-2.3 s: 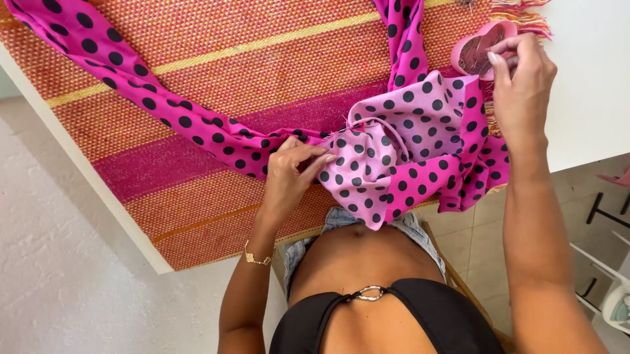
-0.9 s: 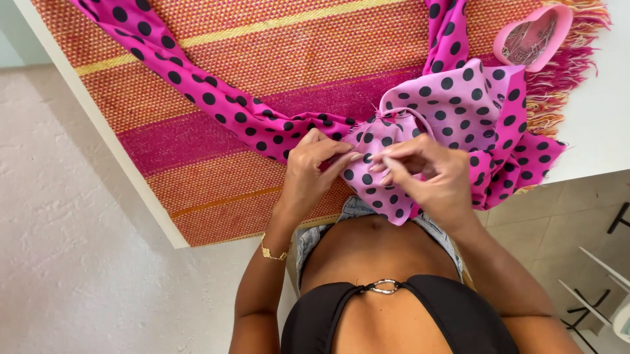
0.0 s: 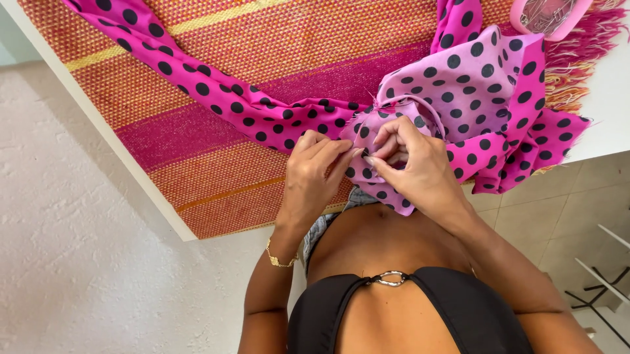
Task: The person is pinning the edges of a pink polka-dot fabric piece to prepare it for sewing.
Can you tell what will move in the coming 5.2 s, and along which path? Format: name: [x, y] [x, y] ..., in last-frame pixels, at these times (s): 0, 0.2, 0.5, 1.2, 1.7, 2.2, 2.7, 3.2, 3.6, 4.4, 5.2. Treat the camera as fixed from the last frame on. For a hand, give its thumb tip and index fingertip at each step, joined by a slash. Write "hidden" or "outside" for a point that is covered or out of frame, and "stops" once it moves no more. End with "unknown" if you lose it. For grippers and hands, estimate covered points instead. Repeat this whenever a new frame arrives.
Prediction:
pink polka-dot fabric piece: [433, 123] [434, 123] [434, 123] [437, 124] [437, 124] [437, 126] [448, 152] [448, 152] [437, 151] [434, 148] [437, 145]
left hand: [358, 150]/[352, 147] [357, 148]/[352, 149] [355, 148]/[350, 149] [355, 149]/[353, 150] [363, 152]/[356, 153] [354, 145]/[346, 143] [242, 123]/[253, 127] [269, 123]/[266, 124] [391, 115]/[372, 109] [392, 140]/[384, 134] [399, 118]/[399, 101]
right hand: [371, 161]/[378, 142] [367, 160]/[373, 141] [365, 160]/[371, 141] [362, 161]/[371, 140] [366, 158]/[372, 142] [371, 167]/[375, 150] outside outside [414, 133]/[418, 125] [417, 132]/[422, 129] [522, 30]/outside

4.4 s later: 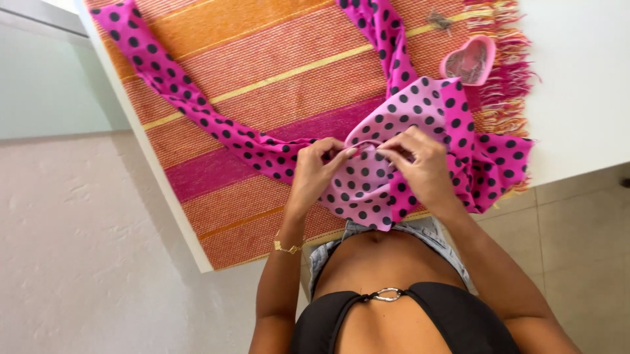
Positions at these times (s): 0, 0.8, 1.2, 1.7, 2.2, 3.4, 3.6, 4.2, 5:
pink polka-dot fabric piece: [389, 157] [394, 158] [390, 199] [369, 220] [399, 148] [340, 144] [337, 145] [368, 151] [398, 155]
pink heart-shaped pin dish: [469, 62] [466, 63] [559, 63] [566, 60] stops
left hand: [357, 156]/[353, 154] [365, 143]/[362, 131] [353, 255]/[350, 269] [331, 326]/[352, 330] [416, 311]/[442, 300] [303, 115]/[304, 100] [299, 113]/[299, 96] [317, 128]/[323, 108] [405, 131]/[411, 126]
right hand: [379, 151]/[382, 148] [448, 80]/[476, 28] [529, 72]/[581, 35] [394, 219]/[366, 174] [515, 9]/[500, 22] [353, 105]/[357, 84] [354, 118]/[352, 112] [442, 97]/[432, 96] [415, 161]/[458, 127]

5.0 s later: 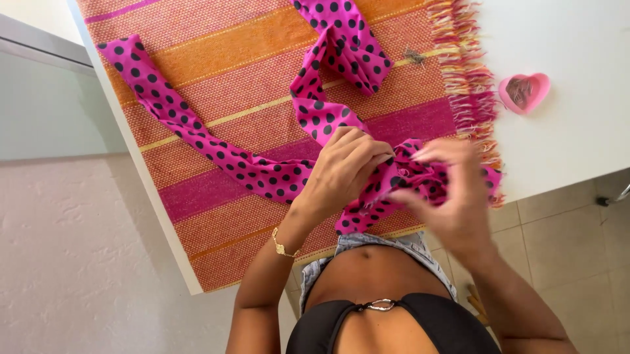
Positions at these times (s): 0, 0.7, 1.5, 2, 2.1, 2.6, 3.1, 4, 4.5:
pink polka-dot fabric piece: [379, 177] [358, 165] [356, 164] [358, 163] [357, 164] [360, 165] [365, 181] [342, 182] [352, 177]
left hand: [384, 156]/[389, 151] [381, 198]/[360, 184] [372, 193]/[360, 185] [366, 197]/[362, 189] [370, 193]/[362, 192] [373, 189]/[371, 196] [362, 211]/[353, 210] [305, 55]/[297, 57] [350, 175]/[342, 135]
right hand: [394, 182]/[429, 152] [375, 182]/[380, 177] [373, 180]/[374, 179] [374, 182]/[379, 174] [372, 186]/[377, 178] [374, 201]/[375, 199] [559, 91]/[560, 91] [427, 215]/[409, 178] [370, 198]/[350, 189]

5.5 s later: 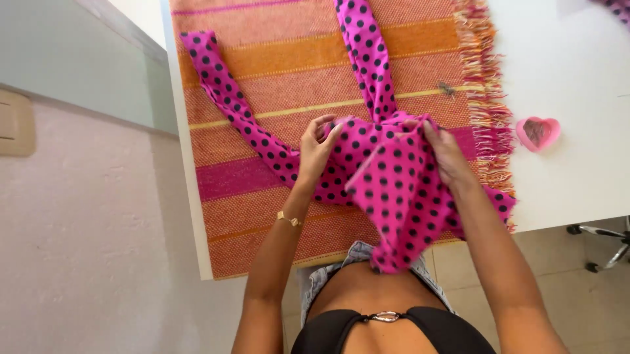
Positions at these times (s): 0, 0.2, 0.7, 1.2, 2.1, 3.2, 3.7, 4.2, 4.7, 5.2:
pink polka-dot fabric piece: [389, 172] [390, 172] [391, 171] [389, 171] [406, 162] [408, 160] [409, 164] [413, 167] [410, 170] [410, 172]
left hand: [342, 131]/[336, 117] [354, 137]/[345, 122] [341, 136]/[341, 126] [345, 160]/[352, 159] [382, 179]/[364, 168] [378, 178]/[355, 187] [383, 190]/[361, 195] [385, 206]/[359, 197] [381, 201]/[355, 198] [381, 181]/[356, 182]
right hand: [426, 124]/[416, 125] [429, 136]/[433, 137] [392, 156]/[389, 150] [391, 155]/[389, 153] [412, 166]/[422, 161] [417, 179]/[426, 174] [418, 210]/[420, 192] [425, 212]/[437, 193] [431, 195]/[436, 166] [433, 179]/[435, 165]

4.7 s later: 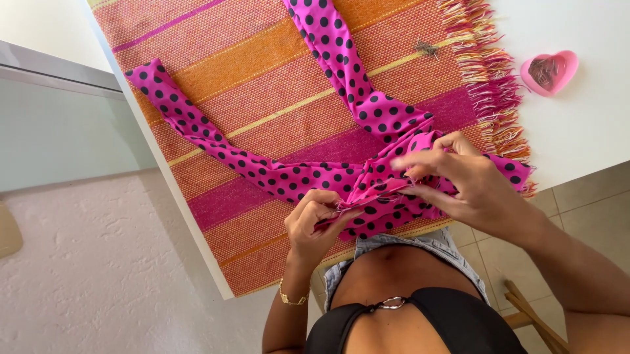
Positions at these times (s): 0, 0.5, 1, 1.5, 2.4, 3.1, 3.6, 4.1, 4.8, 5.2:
pink polka-dot fabric piece: [382, 177] [382, 178] [380, 179] [378, 179] [384, 181] [391, 171] [389, 185] [397, 184] [383, 196] [378, 198]
left hand: [359, 214]/[330, 218] [354, 195]/[327, 202] [350, 193]/[333, 176] [356, 192]/[339, 179] [350, 199]/[339, 196] [371, 214]/[363, 208] [360, 241]/[362, 245] [334, 242]/[338, 236] [341, 236]/[319, 241] [366, 225]/[325, 206]
right hand: [409, 202]/[407, 170] [410, 180]/[409, 166] [403, 164]/[393, 177] [388, 182]/[393, 179] [402, 175]/[410, 175] [378, 218]/[390, 211] [444, 181]/[397, 216] [438, 225]/[400, 228] [402, 176]/[383, 161] [415, 196]/[403, 166]

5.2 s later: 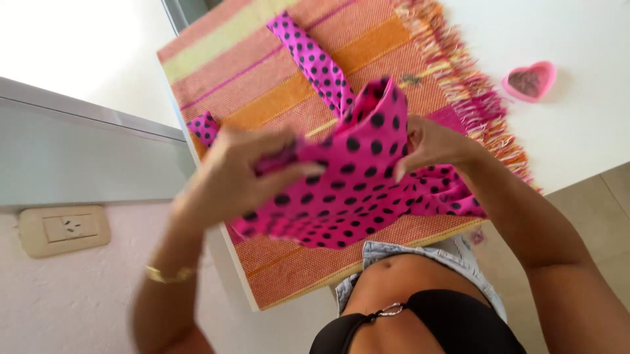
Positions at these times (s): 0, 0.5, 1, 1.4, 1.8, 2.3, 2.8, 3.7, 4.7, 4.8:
pink polka-dot fabric piece: [349, 177] [521, 44] outside [370, 38] [186, 89] [303, 164] [302, 173] [288, 200] [291, 181] [295, 181]
left hand: [321, 178]/[295, 168] [146, 93]/[86, 62] outside unknown
right hand: [394, 185]/[380, 161] outside [484, 200]/[462, 134] [410, 66]/[397, 45] unknown

